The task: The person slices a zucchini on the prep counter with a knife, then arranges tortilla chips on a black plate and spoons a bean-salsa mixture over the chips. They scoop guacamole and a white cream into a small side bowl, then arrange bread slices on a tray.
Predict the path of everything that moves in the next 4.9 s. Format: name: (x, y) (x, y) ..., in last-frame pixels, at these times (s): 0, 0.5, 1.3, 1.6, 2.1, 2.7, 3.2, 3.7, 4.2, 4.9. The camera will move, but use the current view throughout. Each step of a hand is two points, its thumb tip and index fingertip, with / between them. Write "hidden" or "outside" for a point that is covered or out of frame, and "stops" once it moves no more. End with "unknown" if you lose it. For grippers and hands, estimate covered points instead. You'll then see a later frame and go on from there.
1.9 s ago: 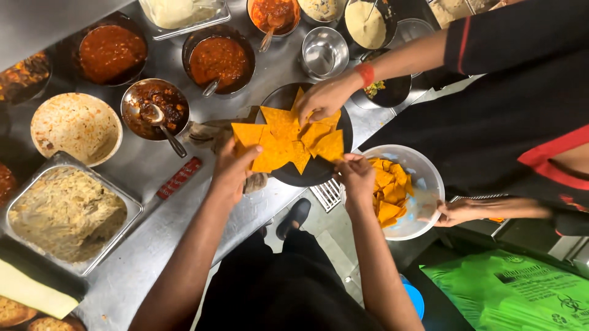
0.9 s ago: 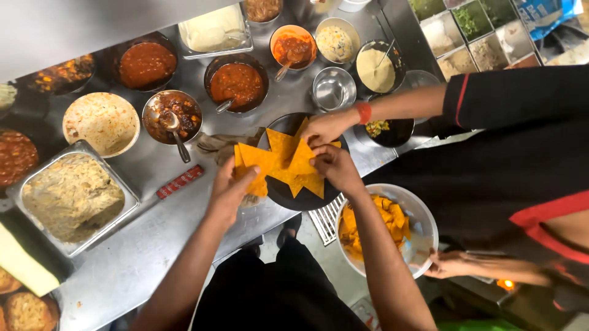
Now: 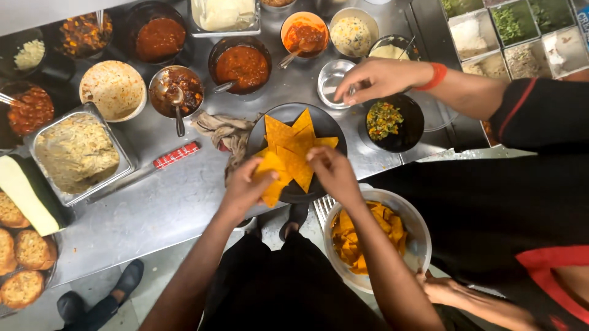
handful of tortilla chips: (270, 177) (278, 136) hidden hidden hidden hidden hidden hidden hidden hidden
single tortilla chip: hidden (321, 135) (316, 147) (351, 166) (334, 151) (328, 156) (314, 151) (318, 143) (318, 143) hidden
left hand: (270, 172)/(268, 163) (278, 142)/(281, 122) (314, 131)/(313, 126) (315, 127)/(331, 114) (306, 119)/(303, 112) (308, 126)/(303, 113) (297, 157)/(292, 145) (294, 163)/(296, 146) (265, 148)/(263, 136) outside
right hand: (315, 157)/(313, 153) (334, 137)/(333, 132) (328, 144)/(329, 140) (363, 165)/(368, 154) (345, 148)/(344, 135) (334, 151)/(336, 134) (329, 154)/(329, 147) (338, 157)/(341, 157) (336, 132)/(346, 128) outside

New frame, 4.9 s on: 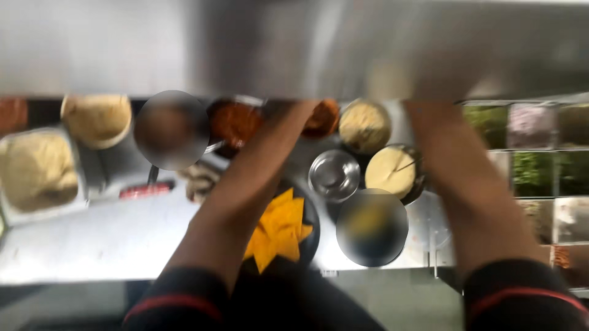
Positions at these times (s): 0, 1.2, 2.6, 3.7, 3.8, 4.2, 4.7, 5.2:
steel pan of bean-salsa mixture: hidden (134, 309) outside outside outside outside outside outside
steel bean serving spoon: hidden (257, 221) (314, 203) (311, 204) (315, 196) (322, 221) (315, 210) (254, 239)
left hand: (335, 92)/(335, 87) (164, 265)/(168, 256) (119, 304)/(125, 292) (126, 295)/(133, 287) (122, 298)/(130, 290) (123, 301)/(131, 293) (122, 308)/(130, 300) (155, 301)/(158, 293)
right hand: (395, 73)/(398, 67) (248, 253)/(250, 258) (319, 243)/(318, 239) (309, 236)/(307, 239) (318, 229)/(314, 230) (327, 248)/(325, 245) (317, 252)/(319, 249) (250, 288)/(245, 279)

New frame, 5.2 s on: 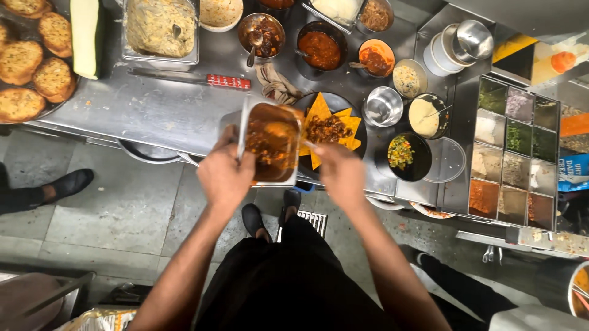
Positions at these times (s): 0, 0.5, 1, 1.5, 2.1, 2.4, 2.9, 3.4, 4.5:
steel pan of bean-salsa mixture: (271, 143) (262, 133) (240, 145) (238, 144) (292, 120) (390, 70) (397, 39) (422, 50) (422, 50)
steel bean serving spoon: (306, 143) (333, 141) (344, 137) (338, 149) (369, 114) (426, 31) stops
left hand: (245, 153)/(244, 151) (237, 147)/(238, 150) (216, 157)/(217, 151) (216, 155)/(214, 140) (274, 124)/(272, 120) (381, 60)/(381, 68) (414, 18)/(412, 12) (366, 78)/(357, 78) unknown
right hand: (322, 157)/(317, 151) (347, 155)/(341, 156) (360, 145)/(358, 140) (355, 159)/(353, 153) (394, 129)/(391, 125) (487, 108)/(483, 103) (483, 132)/(482, 125) (425, 94)/(413, 89) unknown

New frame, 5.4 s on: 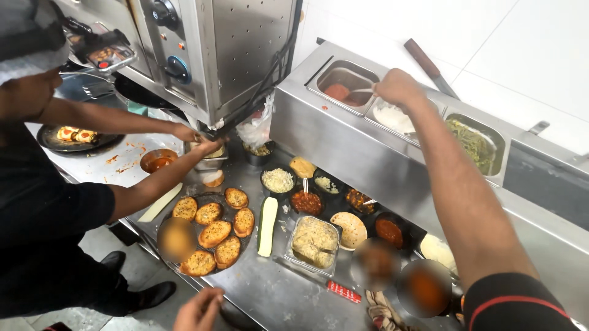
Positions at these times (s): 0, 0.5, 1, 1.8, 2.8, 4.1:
steel salsa spoon: (352, 91) (351, 67) (386, 146) (454, 298) outside (468, 163)
left hand: (221, 298)/(221, 295) (205, 282)/(211, 281) (200, 294)/(207, 294) (278, 314)/(283, 318) outside outside
right hand: (375, 90)/(381, 94) (383, 74)/(387, 89) unknown

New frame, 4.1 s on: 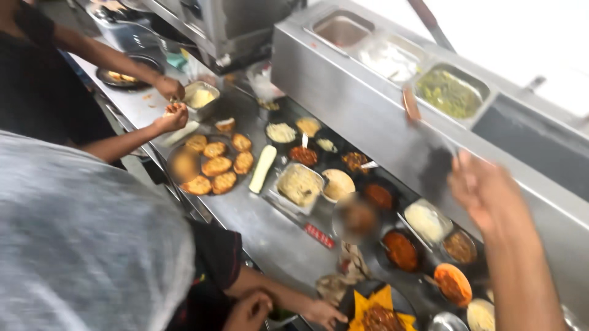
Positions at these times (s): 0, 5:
steel salsa spoon: (421, 121) (371, 33)
left hand: (268, 303)/(268, 305) (204, 110)/(204, 106)
right hand: (463, 157)/(459, 169) (228, 97)/(228, 101)

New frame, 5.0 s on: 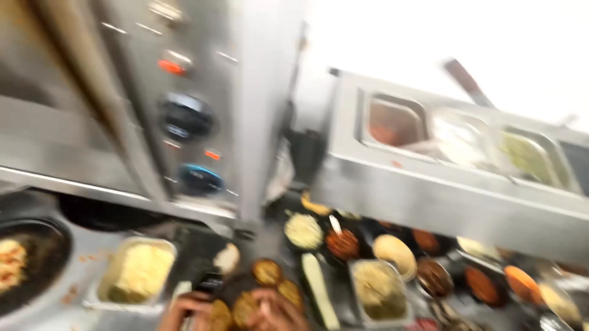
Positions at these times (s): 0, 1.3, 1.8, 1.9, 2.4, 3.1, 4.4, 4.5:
small black divided side bowl: (208, 285) (348, 263) (439, 198) (457, 175) (511, 123) (480, 111) (461, 230) (467, 236)
steel cream spoon: hidden (452, 143) (464, 143) (470, 137) (522, 108) (524, 116) hidden hidden
left hand: (207, 319)/(204, 312) (347, 279)/(346, 258) (452, 213)/(428, 173) (468, 192)/(448, 152) (520, 138)/(492, 97) (494, 122)/(461, 97) (469, 253)/(456, 209) (477, 260)/(463, 222)
right hand: (273, 302)/(261, 296) (472, 142)/(473, 134) (480, 137)/(484, 146) (494, 131)/(498, 144) (553, 118)/(536, 130) (547, 128)/(544, 124) unknown

